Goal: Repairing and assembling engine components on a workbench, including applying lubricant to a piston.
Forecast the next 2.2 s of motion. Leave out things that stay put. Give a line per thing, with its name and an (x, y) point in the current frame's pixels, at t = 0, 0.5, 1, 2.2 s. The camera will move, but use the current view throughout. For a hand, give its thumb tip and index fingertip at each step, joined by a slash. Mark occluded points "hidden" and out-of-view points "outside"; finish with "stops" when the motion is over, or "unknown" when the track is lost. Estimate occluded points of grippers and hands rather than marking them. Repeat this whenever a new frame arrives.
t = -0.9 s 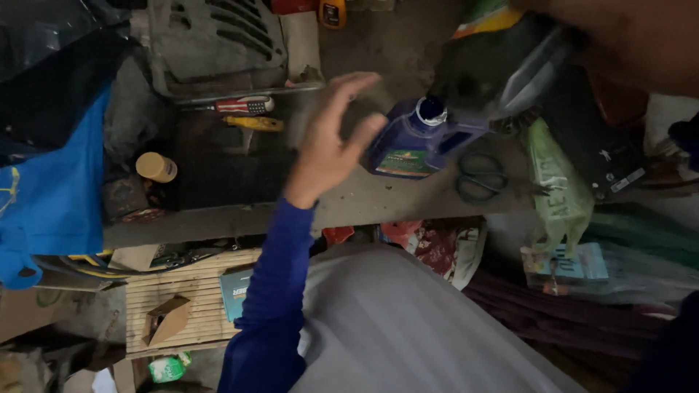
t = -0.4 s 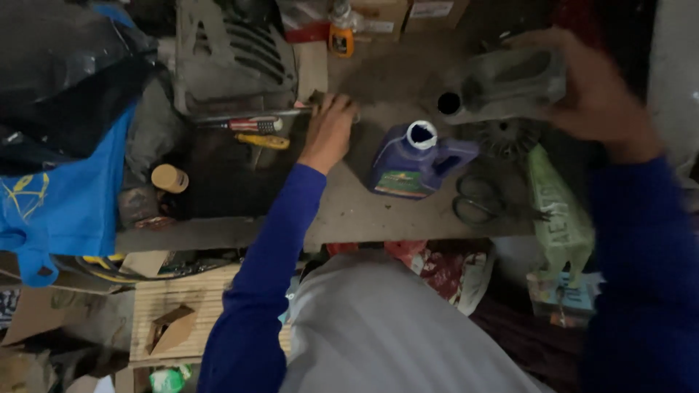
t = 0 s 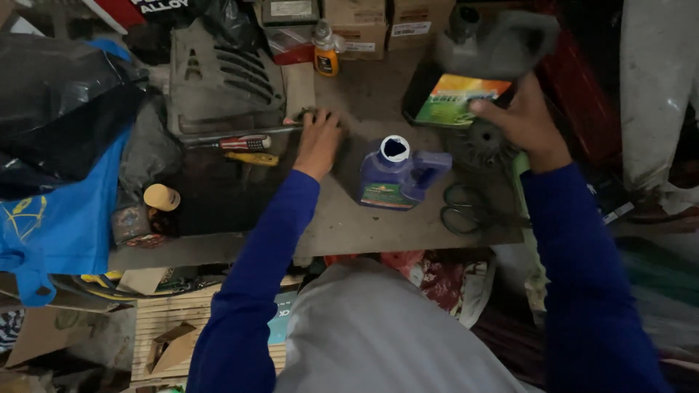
black oil jug with green-orange label: (475, 71) (441, 79) (408, 81) (427, 54)
small dark bottle cap: hidden (344, 120) (354, 53) (362, 16)
left hand: (334, 138)/(338, 135) (332, 137)/(347, 114) (349, 67)/(349, 49) (358, 27)/outside
right hand: (473, 107)/(493, 57) (436, 107)/(454, 53) (414, 111)/(428, 49) (433, 81)/(445, 31)

